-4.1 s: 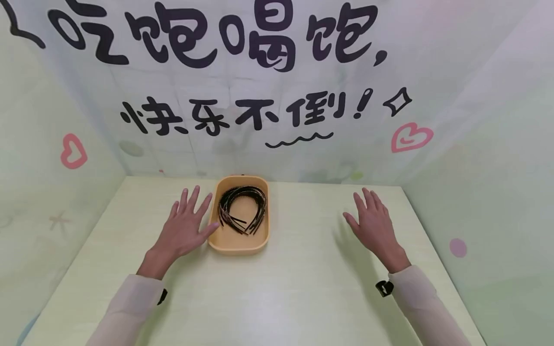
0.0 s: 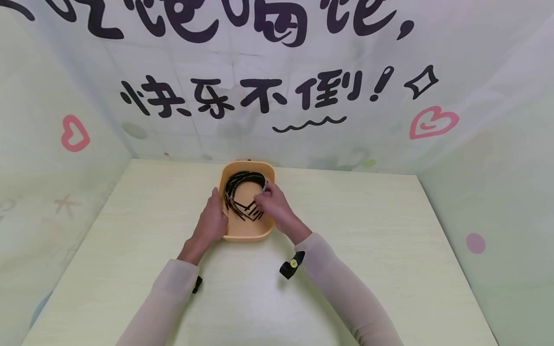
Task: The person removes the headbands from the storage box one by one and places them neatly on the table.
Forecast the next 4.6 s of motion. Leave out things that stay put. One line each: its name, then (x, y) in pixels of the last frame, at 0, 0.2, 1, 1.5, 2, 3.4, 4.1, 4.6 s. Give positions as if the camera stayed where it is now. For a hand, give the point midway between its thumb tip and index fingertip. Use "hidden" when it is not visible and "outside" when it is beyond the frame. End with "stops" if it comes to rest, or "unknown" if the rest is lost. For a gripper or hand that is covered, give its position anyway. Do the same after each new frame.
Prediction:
thin black headband: hidden hidden (247, 190) (251, 188) (253, 184) (262, 181) (273, 186) (278, 186)
right hand: (252, 190) (253, 187) (252, 187) (255, 185) (260, 183) (274, 182) (285, 186) (288, 187)

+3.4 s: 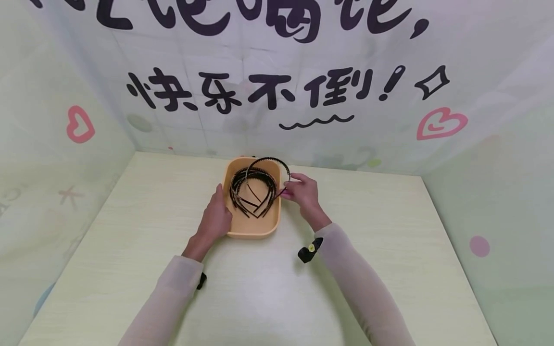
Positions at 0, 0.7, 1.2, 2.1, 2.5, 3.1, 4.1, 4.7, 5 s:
thin black headband: (267, 179) (278, 183) (283, 184) (291, 185) (294, 185) (298, 184) (299, 189) stops
right hand: (279, 179) (290, 184) (293, 186) (299, 187) (301, 187) (306, 187) (307, 190) stops

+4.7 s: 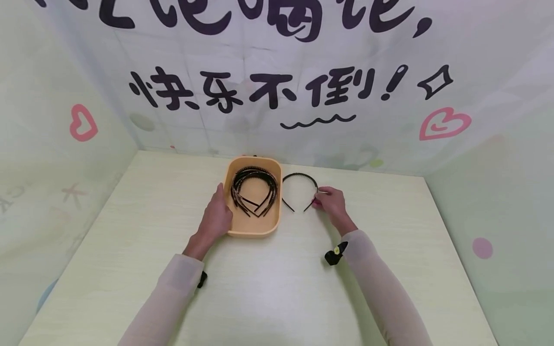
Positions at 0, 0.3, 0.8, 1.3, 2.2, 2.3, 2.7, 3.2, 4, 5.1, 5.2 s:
thin black headband: hidden hidden hidden hidden hidden hidden (253, 190) (251, 190) (252, 188) (270, 179) (273, 179)
right hand: (309, 192) (310, 193) (307, 189) (272, 189) (256, 186) (256, 186) (256, 187) (260, 182) (261, 182) (281, 177) (283, 177)

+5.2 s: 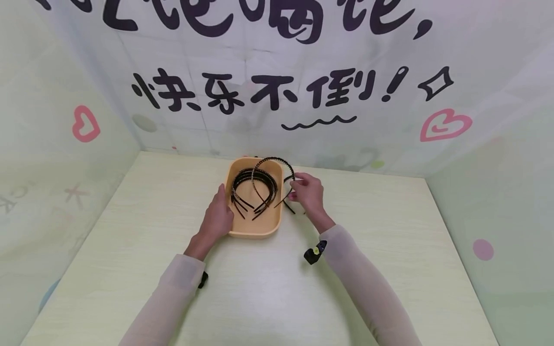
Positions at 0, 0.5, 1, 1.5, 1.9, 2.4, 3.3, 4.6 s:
thin black headband: (274, 180) (284, 181) (290, 184) (295, 185) (300, 186) (304, 187) (318, 190) (335, 193)
right hand: (284, 178) (294, 179) (300, 183) (304, 185) (308, 186) (313, 187) (327, 188) (343, 193)

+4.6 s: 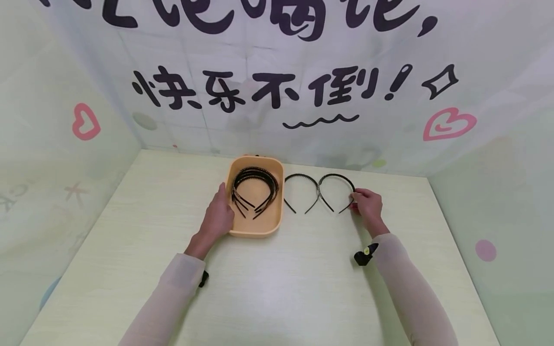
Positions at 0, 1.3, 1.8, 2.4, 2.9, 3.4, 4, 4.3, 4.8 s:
right hand: (345, 192) (348, 192) (348, 192) (349, 192) (350, 193) (350, 193) (335, 184) (315, 183) (273, 187)

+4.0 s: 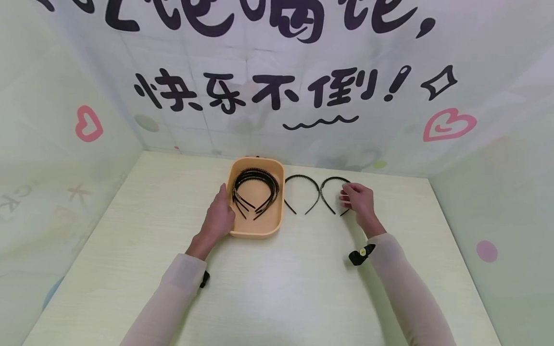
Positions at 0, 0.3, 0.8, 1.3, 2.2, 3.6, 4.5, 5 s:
right hand: (335, 185) (315, 183) (273, 188) (249, 195) (260, 184) (261, 181) stops

